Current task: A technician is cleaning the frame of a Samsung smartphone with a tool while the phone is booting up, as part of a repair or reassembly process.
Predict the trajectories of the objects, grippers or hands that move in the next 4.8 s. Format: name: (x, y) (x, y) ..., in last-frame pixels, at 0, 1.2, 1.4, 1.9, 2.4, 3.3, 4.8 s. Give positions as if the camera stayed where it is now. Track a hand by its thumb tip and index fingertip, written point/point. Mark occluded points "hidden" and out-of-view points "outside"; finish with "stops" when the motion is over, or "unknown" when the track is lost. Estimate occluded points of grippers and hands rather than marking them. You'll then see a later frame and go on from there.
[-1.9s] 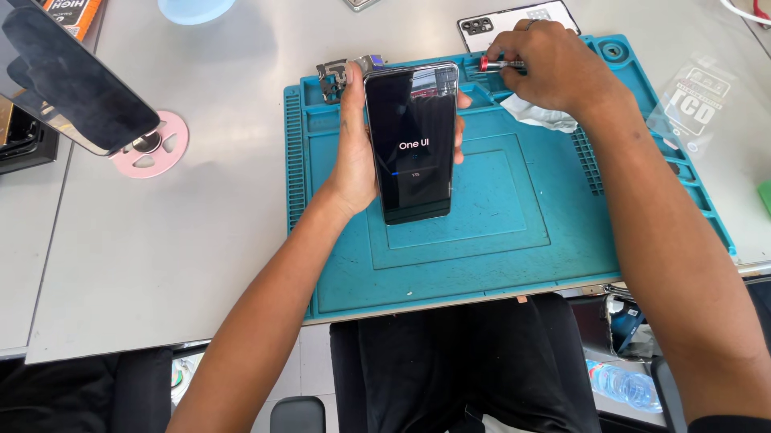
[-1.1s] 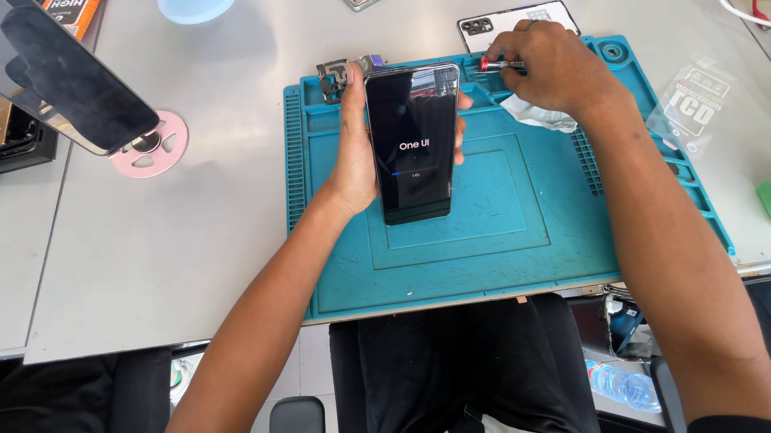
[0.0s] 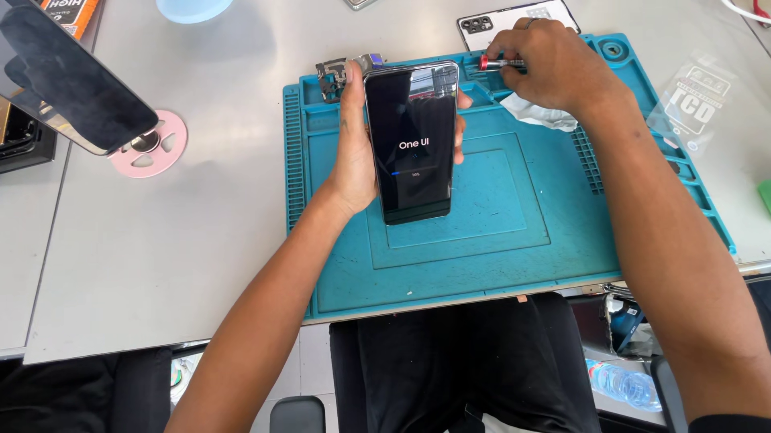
red-capped precision screwdriver: (506, 63) (506, 59) (505, 52) (495, 36) (496, 44) (519, 25) (515, 30)
right hand: (509, 67)/(490, 55) (510, 61)/(491, 53) (509, 50)/(489, 44) (504, 23)/(508, 42) (497, 27)/(515, 50) (497, 53)/(527, 44) (499, 49)/(519, 46)

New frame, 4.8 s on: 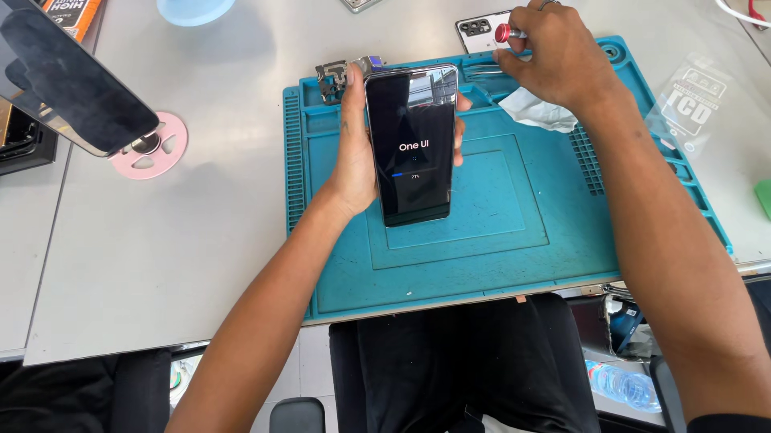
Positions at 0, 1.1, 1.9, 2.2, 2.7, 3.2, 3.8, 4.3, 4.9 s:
red-capped precision screwdriver: (513, 32) (513, 33) (503, 57) (502, 57) (502, 62) (503, 60) (515, 58) (524, 54) (506, 48)
right hand: (497, 51)/(517, 48) (495, 49)/(512, 45) (511, 63)/(493, 50) (509, 63)/(490, 51) (506, 67)/(489, 55) (506, 65)/(491, 57) (516, 65)/(510, 56) (517, 61)/(513, 57) (504, 28)/(521, 53)

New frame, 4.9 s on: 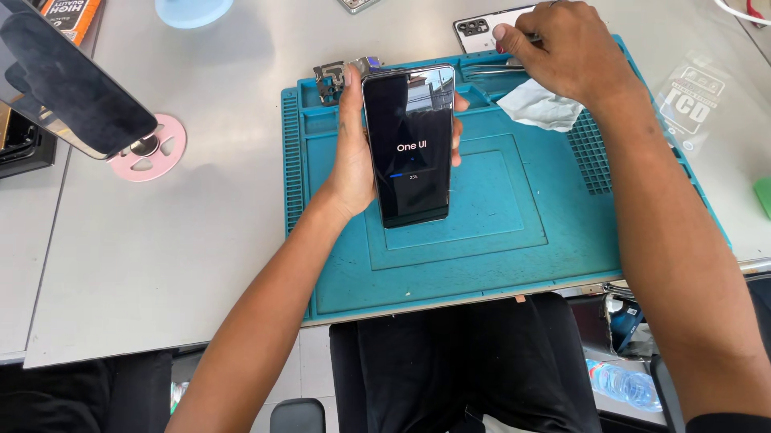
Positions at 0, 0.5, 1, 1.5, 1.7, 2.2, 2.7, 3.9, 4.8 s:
red-capped precision screwdriver: (504, 47) (526, 18) (510, 32) (542, 17) (539, 20) (530, 23) (524, 27) (516, 51) (504, 66)
left hand: (346, 68)/(466, 109) (346, 71)/(458, 97) (351, 62)/(459, 98) (353, 63)/(463, 101) (357, 62)/(461, 89) (354, 61)/(464, 94) (352, 62)/(464, 97) (352, 59)/(469, 103) (353, 58)/(469, 100)
right hand: (501, 28)/(519, 52) (503, 58)/(525, 39) (507, 14)/(525, 45) (521, 37)/(530, 29) (534, 25)/(544, 40) (499, 33)/(539, 42) (494, 40)/(534, 42) (489, 51)/(515, 66) (496, 78)/(501, 69)

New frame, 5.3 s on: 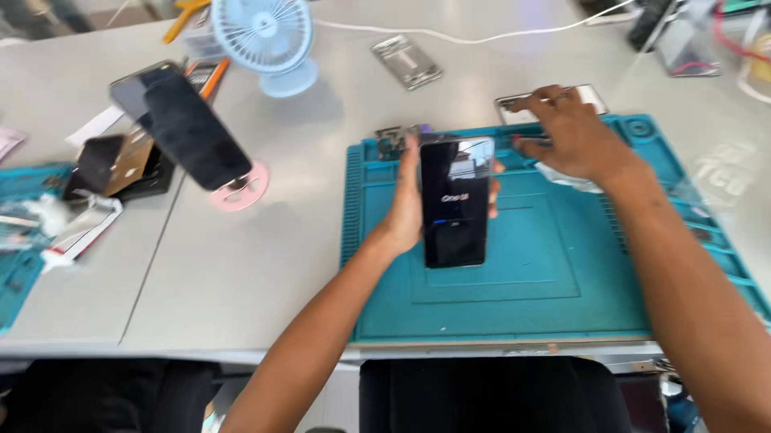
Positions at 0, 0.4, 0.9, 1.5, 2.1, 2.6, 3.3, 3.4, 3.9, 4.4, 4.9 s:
black Samsung smartphone: (457, 201) (454, 202) (454, 199) (455, 197) (455, 200) (453, 197) (451, 187) (440, 172) (444, 146) (453, 126) (477, 119)
red-capped precision screwdriver: (532, 140) (537, 141) (536, 140) (545, 93) (565, 100) (554, 98) (557, 107) (557, 108) (526, 133) (508, 119) (506, 109)
left hand: (407, 138)/(494, 161) (410, 136)/(498, 167) (409, 131)/(497, 166) (410, 132)/(498, 166) (408, 135)/(499, 172) (407, 130)/(492, 167) (402, 126)/(473, 147) (389, 126)/(450, 131) (407, 130)/(410, 116) (380, 119)/(378, 110) (378, 121)/(385, 117)
right hand: (518, 145)/(512, 110) (521, 148)/(516, 116) (523, 149)/(520, 129) (539, 96)/(541, 99) (547, 98)/(572, 119) (551, 101)/(564, 117) (537, 105)/(551, 115) (532, 112)/(555, 115) (484, 152)/(507, 140) (468, 172)/(502, 131) (475, 149)/(515, 116)

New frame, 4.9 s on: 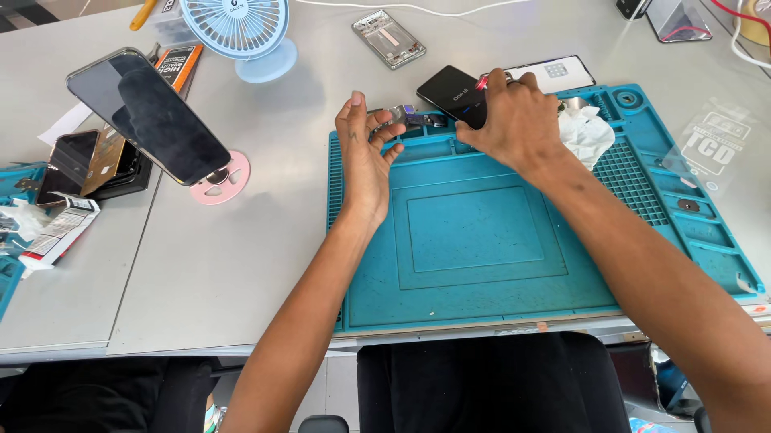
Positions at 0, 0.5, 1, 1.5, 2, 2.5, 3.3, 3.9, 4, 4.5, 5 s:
black Samsung smartphone: (459, 96) (460, 98) (462, 94) (402, 104) (331, 90) (321, 92) (361, 101) (422, 107) (428, 99) (499, 55) (442, 73)
red-capped precision screwdriver: (483, 83) (489, 81) (498, 66) (464, 107) (477, 105) (458, 154) (500, 189) stops
silver metal phone frame: (388, 38) (388, 38) (388, 38) (388, 38) (388, 38) (388, 38) (388, 38) (388, 38) (388, 38) (394, 37) (407, 61)
left hand: (352, 102)/(362, 98) (365, 103)/(371, 99) (389, 108)/(382, 105) (408, 108)/(382, 118) (370, 97)/(310, 107) (361, 103)/(288, 77) (375, 101)/(331, 93) (354, 110)/(337, 62) (321, 96)/(324, 67) (424, 66)/(410, 48) (356, 67)/(349, 40)
right hand: (459, 127)/(498, 91) (465, 135)/(498, 97) (463, 127)/(499, 81) (434, 130)/(454, 110) (438, 118)/(456, 103) (452, 162)/(455, 148) (439, 151)/(441, 118) (442, 166)/(445, 70) (449, 156)/(459, 61) (502, 111)/(539, 29) (458, 109)/(469, 34)

